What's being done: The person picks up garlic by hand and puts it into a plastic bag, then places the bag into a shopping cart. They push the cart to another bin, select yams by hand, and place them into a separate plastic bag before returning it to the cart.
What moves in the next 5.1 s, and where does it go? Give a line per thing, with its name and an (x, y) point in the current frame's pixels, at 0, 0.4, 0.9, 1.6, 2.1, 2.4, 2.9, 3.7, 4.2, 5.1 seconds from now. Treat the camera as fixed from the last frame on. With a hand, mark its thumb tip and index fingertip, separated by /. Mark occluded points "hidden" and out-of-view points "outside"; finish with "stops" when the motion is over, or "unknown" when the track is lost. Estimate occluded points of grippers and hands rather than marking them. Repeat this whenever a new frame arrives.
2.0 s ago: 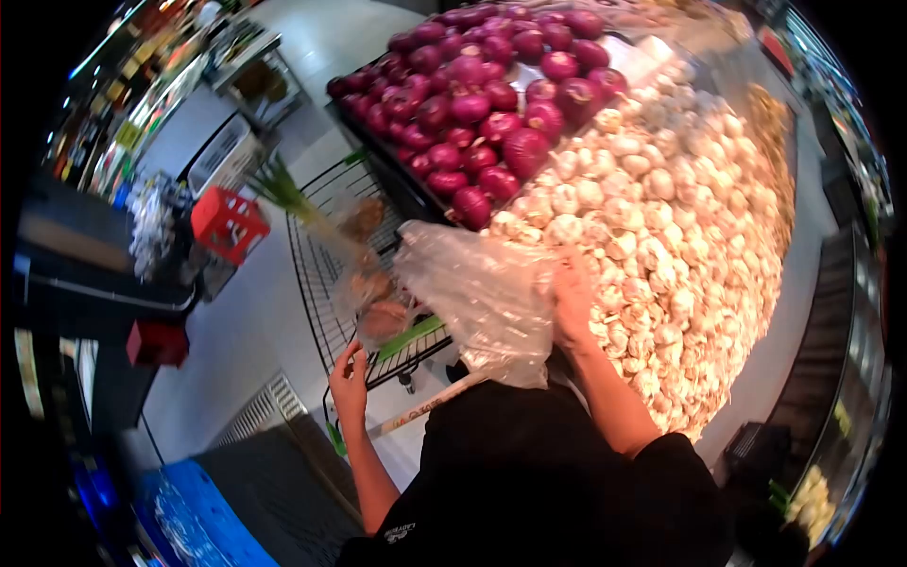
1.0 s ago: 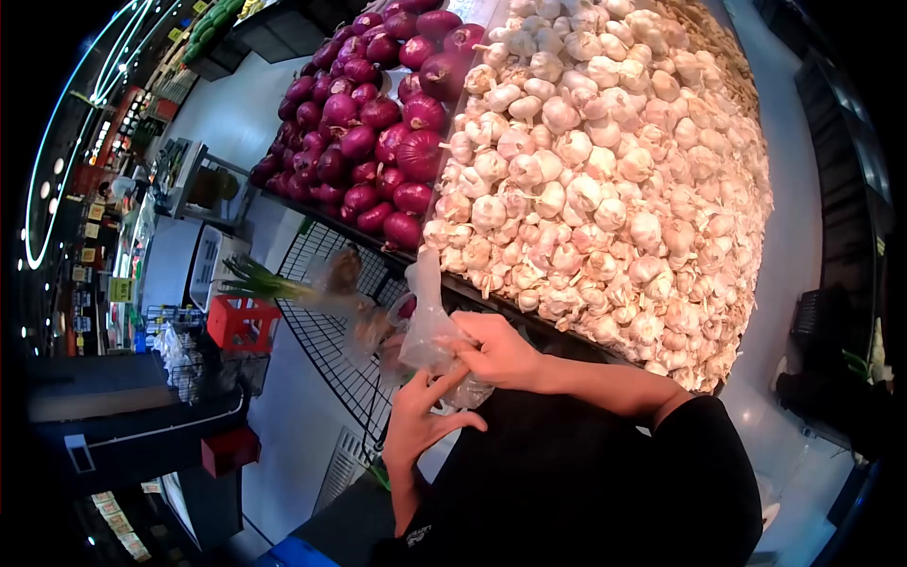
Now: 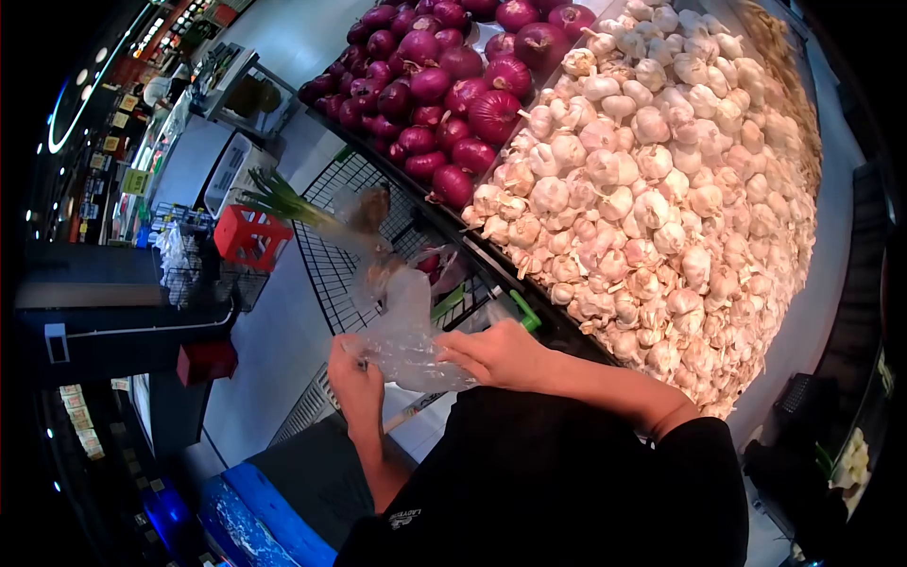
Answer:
clear plastic bag: (407, 340) (448, 317) (418, 250) (363, 213) (361, 221) (365, 223) (425, 229) (521, 123) (511, 168) (491, 173)
white garlic bulb: hidden hidden hidden (549, 197) (557, 181) (560, 173) (610, 145) (472, 119) hidden hidden
left hand: (373, 355)/(369, 337) (422, 354)/(414, 326) (352, 268)/(299, 226) (298, 225)/(247, 195) (306, 241)/(254, 211) (314, 239)/(261, 209) (394, 229)/(345, 171) (449, 144)/(417, 36) (478, 221)/(470, 127) (475, 200)/(455, 109)
right hand: (447, 362)/(444, 343) (495, 303)/(490, 261) (705, 151)/(719, 126) (641, 191)/(644, 165) (550, 205)/(541, 179) (547, 206)/(541, 175) (640, 152)/(599, 114) (479, 129)/(468, 103) (478, 161)/(463, 121) (470, 168)/(468, 148)

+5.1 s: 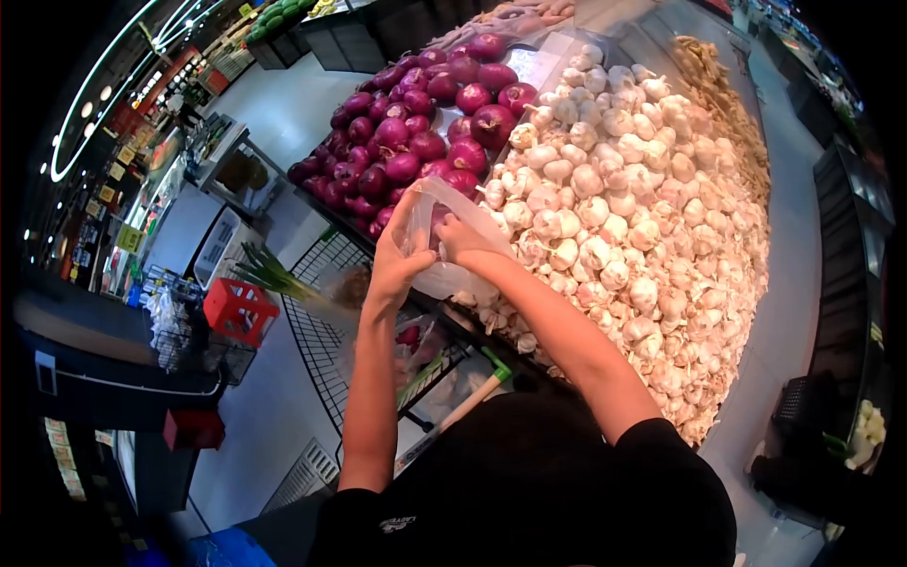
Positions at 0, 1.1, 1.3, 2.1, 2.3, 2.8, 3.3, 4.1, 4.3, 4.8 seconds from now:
clear plastic bag: (453, 241) (459, 240) (464, 241) (450, 240) (454, 228) (413, 201) (439, 200) (463, 235) (474, 234) (476, 229)
white garlic bulb: hidden (654, 167) (618, 176) hidden hidden hidden hidden hidden hidden hidden
left hand: (436, 258)/(419, 188) (444, 239)/(436, 179) (444, 242)/(438, 181) (436, 243)/(418, 181) (446, 228)/(429, 167) (388, 191)/(365, 127) (412, 220)/(390, 162) (434, 259)/(437, 197) (433, 252)/(427, 192) (431, 249)/(428, 190)
right hand: (438, 240)/(435, 223) (647, 184)/(651, 149) (627, 200)/(617, 148) (423, 253)/(415, 224) (424, 226)/(414, 212) (439, 201)/(434, 170) (465, 187)/(464, 159) (479, 204)/(481, 193) (549, 174)/(542, 171) (635, 162)/(637, 129)

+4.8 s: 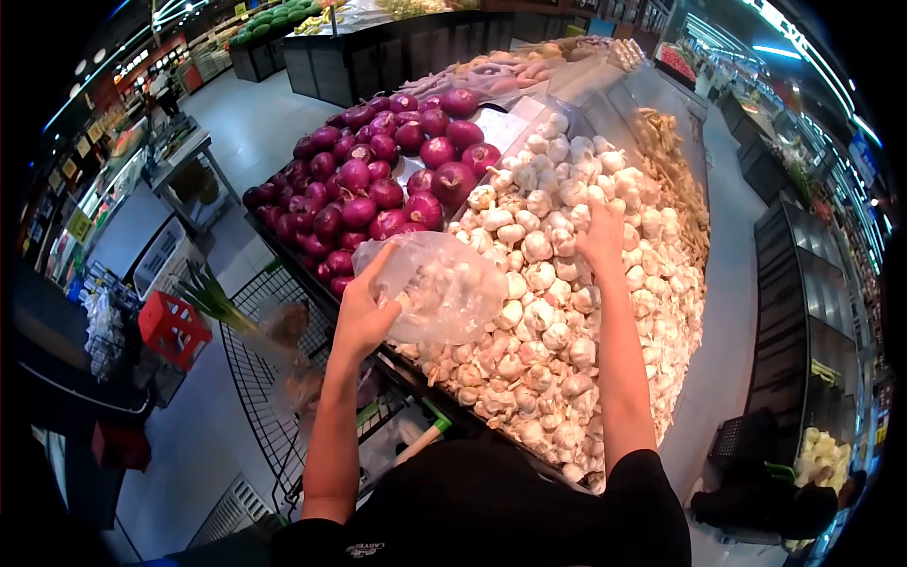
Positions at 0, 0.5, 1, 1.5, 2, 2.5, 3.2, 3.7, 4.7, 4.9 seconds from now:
white garlic bulb: (582, 217) (585, 216) (557, 232) (403, 287) hidden hidden hidden hidden hidden hidden
white garlic bulb: hidden hidden hidden hidden hidden hidden hidden (630, 182) (465, 308) (407, 292)
left hand: (392, 303)/(395, 244) (395, 301)/(395, 242) (394, 298)/(393, 239) (392, 300)/(388, 235) (404, 295)/(398, 239) (406, 295)/(404, 236) (406, 292)/(401, 233) (399, 293)/(389, 239) (414, 293)/(396, 240) (395, 308)/(390, 245)
right hand: (586, 232)/(592, 201) (578, 228)/(591, 200) (588, 233)/(540, 212) (407, 293)/(403, 275) (430, 296)/(420, 285) (562, 250)/(555, 226) (592, 257)/(606, 242) (622, 193)/(639, 176) (490, 317)/(459, 287) (425, 299)/(405, 277)

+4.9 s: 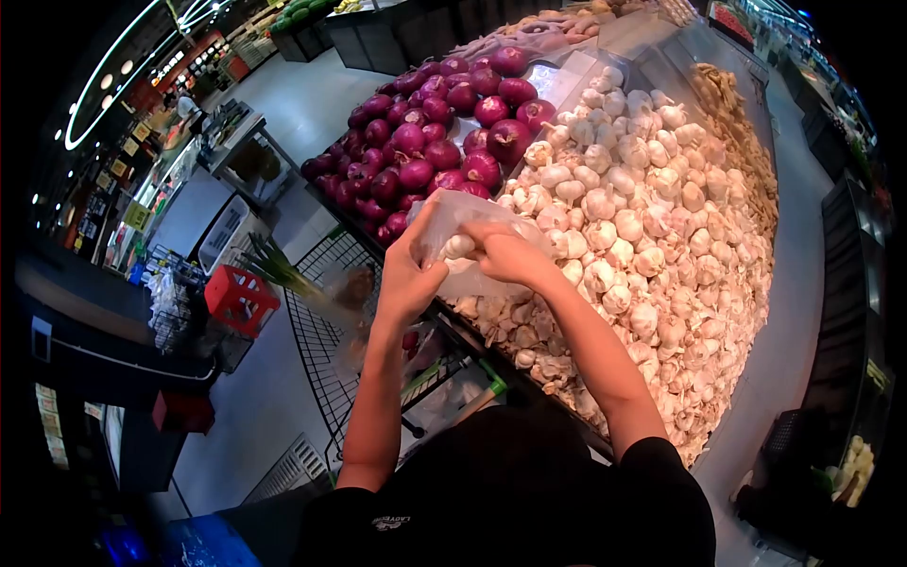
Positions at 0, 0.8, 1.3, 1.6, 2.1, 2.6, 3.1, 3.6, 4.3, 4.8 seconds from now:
white garlic bulb: (598, 204) (598, 204) (597, 201) (585, 184) (457, 247) hidden hidden hidden hidden hidden
left hand: (441, 264)/(436, 202) (447, 248)/(440, 183) (455, 252)/(454, 183) (455, 246)/(443, 190) (436, 257)/(429, 196) (445, 250)/(434, 191) (458, 241)/(437, 191) (451, 242)/(435, 193) (453, 241)/(433, 195) (458, 237)/(440, 190)
right hand: (478, 256)/(457, 234) (494, 261)/(486, 249) (587, 207)/(609, 195) (573, 201)/(587, 192) (466, 254)/(457, 227) (460, 268)/(461, 240) (579, 169)/(579, 164) (675, 157)/(682, 139) (668, 147)/(659, 130) (673, 135)/(667, 108)

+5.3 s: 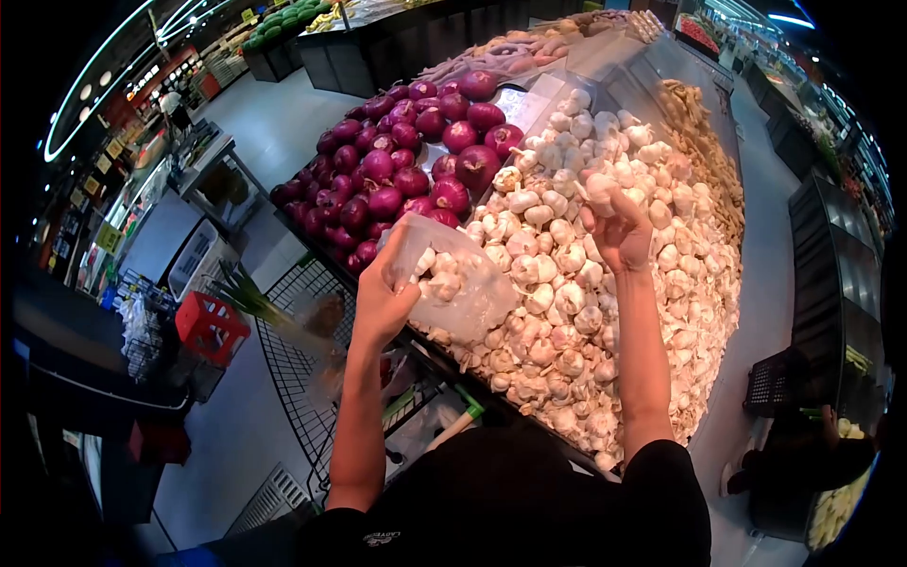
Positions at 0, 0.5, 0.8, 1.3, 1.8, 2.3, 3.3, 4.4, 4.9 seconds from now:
white garlic bulb: hidden hidden hidden hidden hidden (653, 153) (628, 178) (418, 285) hidden
left hand: (417, 282)/(406, 223) (418, 282)/(407, 221) (430, 285)/(420, 221) (437, 277)/(423, 219) (427, 281)/(417, 221) (429, 282)/(420, 223) (439, 278)/(429, 218) (422, 295)/(417, 229) (430, 282)/(421, 217)
right hand: (621, 188)/(589, 173) (451, 277)/(433, 256) (451, 254)/(430, 221) (471, 287)/(470, 278) (678, 201)/(681, 194) (651, 158)/(663, 147) (623, 200)/(632, 154) (415, 282)/(408, 265) (419, 283)/(413, 270)

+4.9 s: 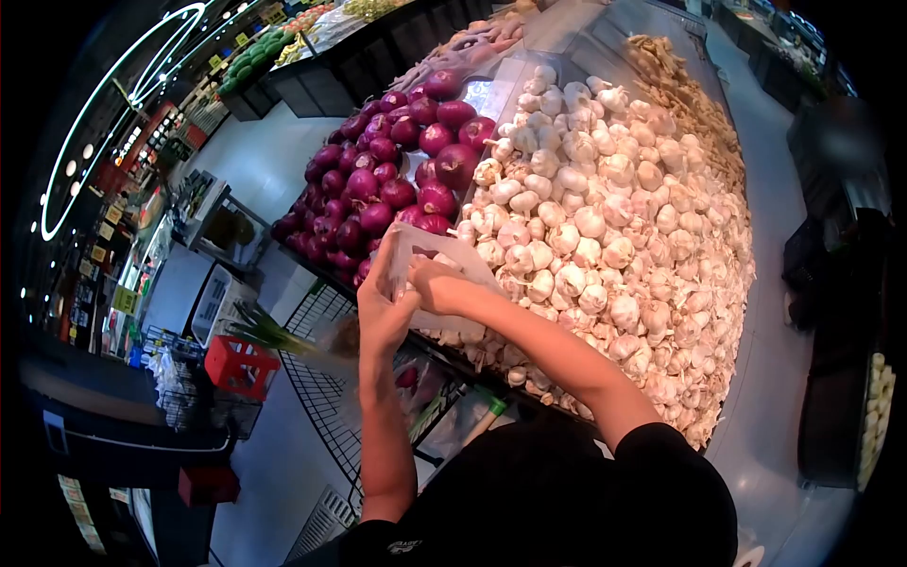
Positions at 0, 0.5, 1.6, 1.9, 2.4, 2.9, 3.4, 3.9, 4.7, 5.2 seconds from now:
clear plastic bag: (442, 279) (434, 285) (423, 284) (428, 283) (430, 280) (437, 279) (433, 275) (434, 273) (423, 292) (430, 286)
white garlic bulb: hidden (564, 181) (438, 286) hidden hidden hidden hidden hidden hidden hidden
left hand: (414, 293)/(395, 231) (411, 294)/(392, 232) (411, 293)/(389, 241) (401, 298)/(381, 240) (406, 291)/(387, 233) (412, 282)/(388, 234) (402, 288)/(382, 232) (408, 284)/(388, 232) (389, 310)/(367, 255) (398, 303)/(377, 246)
right hand: (414, 293)/(407, 282) (559, 190)/(568, 168) (451, 292)/(439, 268) (431, 283)/(426, 258) (439, 300)/(432, 288) (592, 131)/(590, 123) (601, 108)/(601, 84) (599, 116)/(589, 103) (418, 276)/(405, 268) (432, 306)/(412, 303)

